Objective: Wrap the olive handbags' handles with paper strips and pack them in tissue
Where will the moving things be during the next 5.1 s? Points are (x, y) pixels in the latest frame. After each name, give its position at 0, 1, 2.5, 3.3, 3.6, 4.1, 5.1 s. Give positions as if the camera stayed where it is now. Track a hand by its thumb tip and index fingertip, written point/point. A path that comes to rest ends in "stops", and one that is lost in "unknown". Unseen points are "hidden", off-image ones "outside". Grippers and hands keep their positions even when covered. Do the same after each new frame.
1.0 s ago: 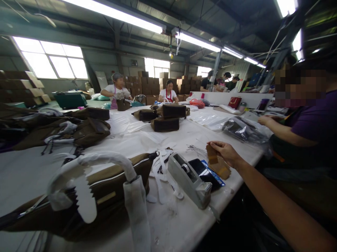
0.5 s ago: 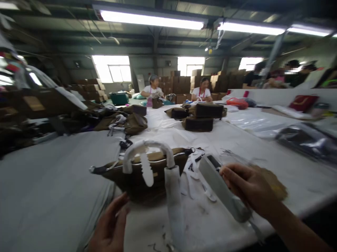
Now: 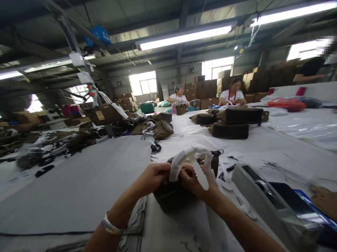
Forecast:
brown cardboard hang tag: (246, 204) (187, 217) (191, 213) (180, 213) (179, 205) (182, 200) (179, 187)
left hand: (169, 173)/(180, 172) (173, 199)/(175, 196) (173, 196)/(171, 191) (176, 198)/(179, 196) (173, 201)/(178, 194) (175, 201)/(180, 198) (176, 200)/(178, 197)
right hand: (180, 172)/(179, 177) (185, 195)/(182, 188) (184, 192)/(182, 189) (179, 194)/(184, 185) (177, 207)/(180, 189) (184, 205)/(180, 189) (186, 200)/(176, 194)

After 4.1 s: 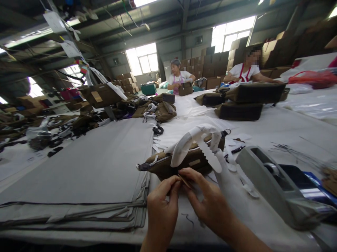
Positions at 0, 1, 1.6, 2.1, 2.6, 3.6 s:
brown cardboard hang tag: (184, 183) (182, 170) (183, 175) stops
left hand: (177, 183)/(182, 180) (178, 182)/(181, 179) (174, 181)/(175, 177) (181, 179)/(182, 179) (183, 176)/(184, 179) (183, 173)/(185, 177)
right hand: (187, 187)/(183, 172) (189, 183)/(178, 178) (186, 178)/(183, 176) stops

